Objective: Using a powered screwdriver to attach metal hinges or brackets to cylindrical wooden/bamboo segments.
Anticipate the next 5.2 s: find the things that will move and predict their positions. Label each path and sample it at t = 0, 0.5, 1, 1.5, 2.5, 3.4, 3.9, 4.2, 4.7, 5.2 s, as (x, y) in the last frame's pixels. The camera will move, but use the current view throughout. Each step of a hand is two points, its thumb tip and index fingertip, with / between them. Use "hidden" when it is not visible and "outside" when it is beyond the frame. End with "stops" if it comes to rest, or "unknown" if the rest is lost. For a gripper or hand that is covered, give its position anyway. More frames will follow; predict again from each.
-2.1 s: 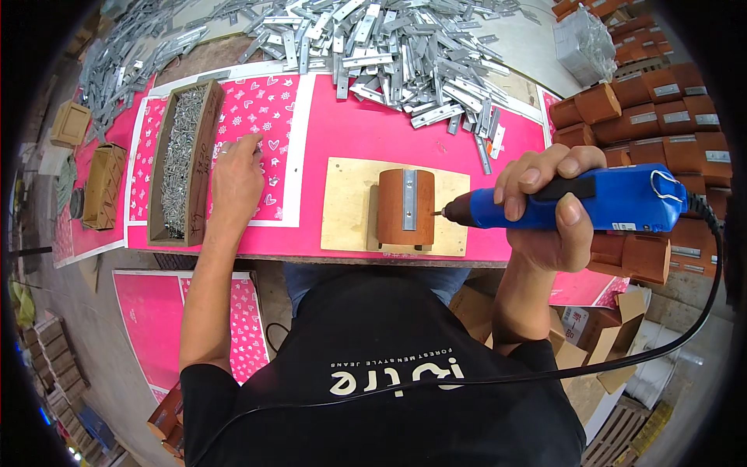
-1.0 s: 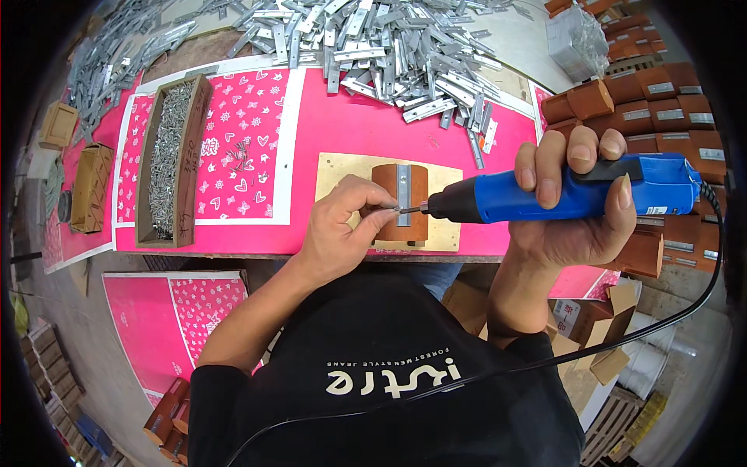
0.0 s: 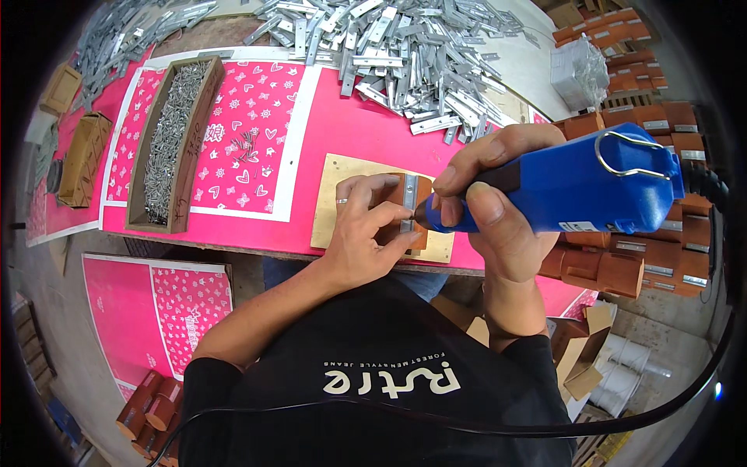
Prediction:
blue electric screwdriver: (560, 187) (534, 182) (554, 215) (552, 227) (537, 219) (531, 222) (532, 216) (532, 216) (580, 243) (568, 200)
flat metal bracket: hidden hidden hidden hidden (421, 158) (409, 208) stops
left hand: (411, 233)/(408, 211) (414, 234)/(405, 211) (400, 256)/(391, 166) (401, 249)/(429, 172) (400, 130)/(402, 122) (396, 195)/(408, 169) (256, 171)/(249, 167) (249, 163)/(240, 158) (386, 200)/(389, 190) (398, 213)/(385, 207)
right hand: (468, 189)/(498, 140) (408, 211)/(443, 154) (471, 244)/(486, 176) (531, 223)/(542, 198) (512, 204)/(520, 194) (511, 208)/(520, 193) (516, 205)/(532, 188) (522, 203)/(530, 191) (614, 255)/(619, 217) (601, 205)/(595, 158)

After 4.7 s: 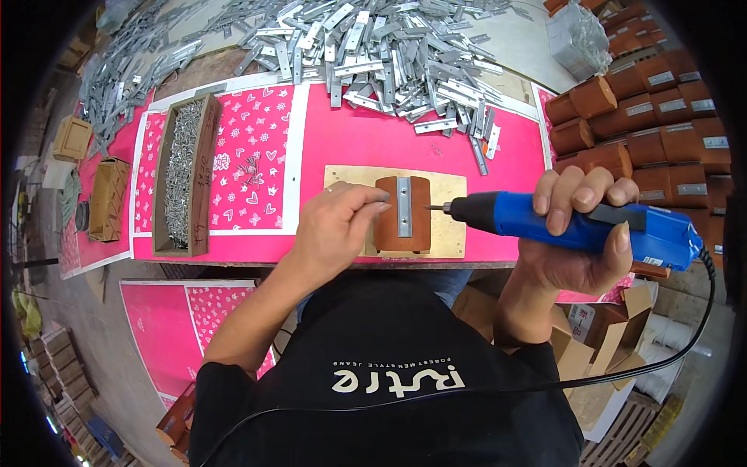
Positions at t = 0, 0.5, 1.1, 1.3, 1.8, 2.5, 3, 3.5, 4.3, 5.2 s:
blue electric screwdriver: (578, 224) (541, 176) (520, 155) (519, 156) (504, 134) (495, 128) (462, 118) (544, 215) (569, 228) (536, 179)
small screw: (386, 205) (389, 211) (400, 203) (403, 201) hidden hidden hidden hidden hidden hidden
small screw: hidden hidden hidden hidden hidden hidden hidden hidden (335, 197) (400, 225)
left hand: (379, 203)/(381, 193) (394, 215)/(379, 210) (398, 210)/(393, 196) (400, 207)/(397, 192) (416, 204)/(402, 185) (413, 197)/(404, 185) (420, 200)/(405, 178) (258, 207)/(249, 192) (333, 203)/(332, 190) (399, 228)/(405, 207)
right hand: (621, 233)/(620, 186) (583, 175)/(564, 119) (466, 161)/(473, 100) (455, 160)/(467, 101) (429, 140)/(453, 88) (400, 140)/(430, 94) (381, 150)/(403, 104) (562, 251)/(575, 185) (604, 253)/(613, 192) (573, 185)/(549, 124)

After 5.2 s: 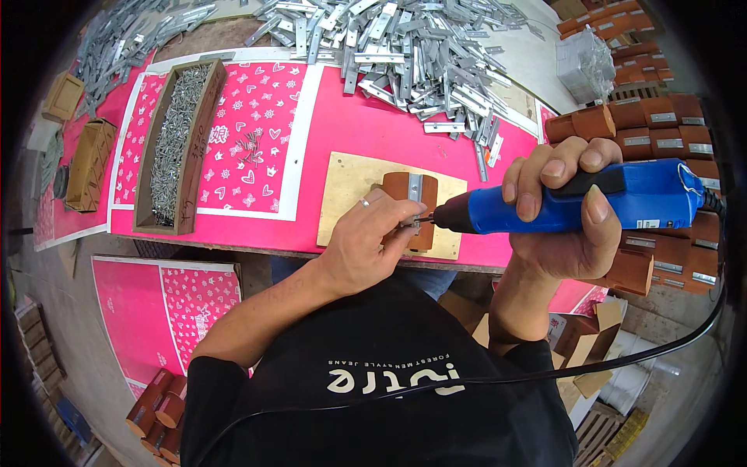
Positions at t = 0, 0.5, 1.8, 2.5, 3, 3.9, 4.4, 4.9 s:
blue electric screwdriver: (572, 200) (573, 200) (542, 177) (524, 187) (570, 210) (538, 224) (531, 176) (565, 224)
brown wooden cylinder: (409, 210) (409, 210) (409, 209) (406, 211) (411, 207) (358, 210) (205, 337) hidden
left hand: (407, 225)/(420, 204) (409, 223)/(417, 201) (415, 228)/(423, 195) (419, 231)/(418, 192) (392, 247)/(397, 159) (360, 245)/(358, 239) (198, 344)/(202, 343) (169, 335)/(163, 357)
right hand: (601, 210)/(592, 155) (606, 211)/(597, 152) (453, 187)/(483, 135) (409, 219)/(438, 169) (576, 218)/(581, 184) (505, 215)/(527, 194) (531, 157)/(529, 143) (553, 207)/(567, 200)

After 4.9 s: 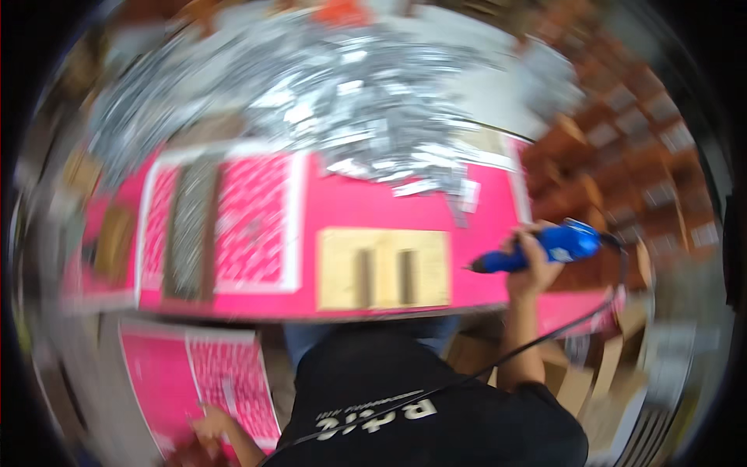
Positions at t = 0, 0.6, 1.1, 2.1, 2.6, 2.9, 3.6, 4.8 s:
blue electric screwdriver: (539, 249) (520, 296) (537, 305) (522, 255) (523, 250) (523, 251) (522, 251) (515, 247)
brown wooden cylinder: hidden (630, 272) (585, 236) (395, 264) stops
flat metal bracket: hidden hidden hidden hidden (391, 213) (397, 212) (410, 262) (409, 261)
left hand: (193, 401)/(186, 420) (594, 266)/(608, 230) (581, 238)/(579, 198) (359, 181)/(358, 173) (394, 216)/(387, 197) (402, 216)/(397, 203) (402, 266)/(399, 235) (248, 231)/(240, 226)
right hand: (524, 236)/(537, 226) (504, 282)/(519, 272) (511, 281)/(532, 279) (493, 247)/(506, 232) (497, 241)/(507, 229) (493, 242)/(502, 230) (497, 241)/(506, 228) (491, 236)/(506, 223)

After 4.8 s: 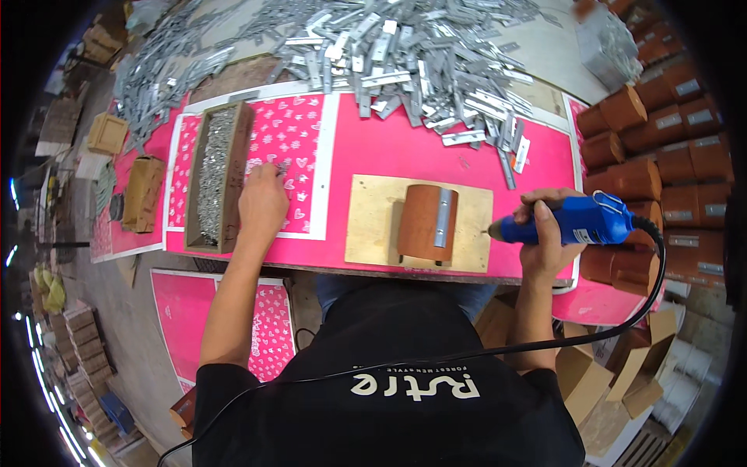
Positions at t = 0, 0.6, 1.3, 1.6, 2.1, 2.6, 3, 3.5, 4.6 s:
blue electric screwdriver: (564, 222) (568, 213) (596, 212) (592, 204) (595, 195) (590, 190) (589, 194) (580, 183) (600, 243)
small screw: hidden hidden (439, 221) (434, 223) (448, 204) (449, 200) hidden hidden hidden
left hand: (278, 175)/(270, 171) (267, 169)/(267, 164) (424, 220)/(432, 200) (428, 226)/(434, 209) (446, 210)/(450, 188) (448, 213)/(453, 187) (446, 215)/(451, 187) (447, 216)/(452, 189) (359, 199)/(360, 191)
right hand: (539, 203)/(557, 190) (550, 196)/(562, 185) (641, 208)/(631, 173) (634, 195)/(622, 164) (603, 182)/(598, 152) (572, 172)/(583, 145) (542, 175)/(556, 148) (524, 175)/(535, 146) (625, 256)/(632, 213)

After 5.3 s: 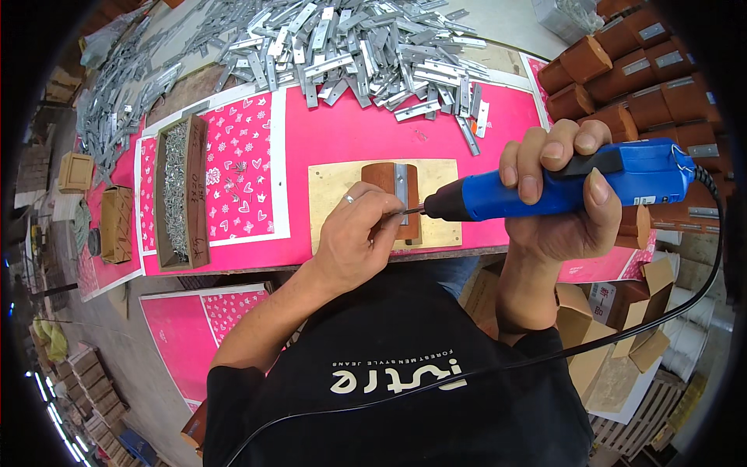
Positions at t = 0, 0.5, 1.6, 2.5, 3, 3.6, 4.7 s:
blue electric screwdriver: (563, 184) (558, 182) (537, 202) (541, 181) (500, 170) (515, 159) (521, 171)
flat metal bracket: hidden hidden hidden hidden hidden (332, 149) (396, 184)
left hand: (393, 214)/(397, 206) (406, 214)/(411, 198) (405, 229)/(396, 176) (387, 226)/(401, 157) (341, 70)/(331, 57) (348, 143)/(345, 133) (257, 178)/(248, 165)
right hand: (597, 186)/(590, 138) (546, 183)/(549, 134) (469, 219)/(481, 164) (504, 189)/(515, 156) (478, 164)/(487, 134) (493, 152)/(505, 126) (506, 161)/(514, 137)

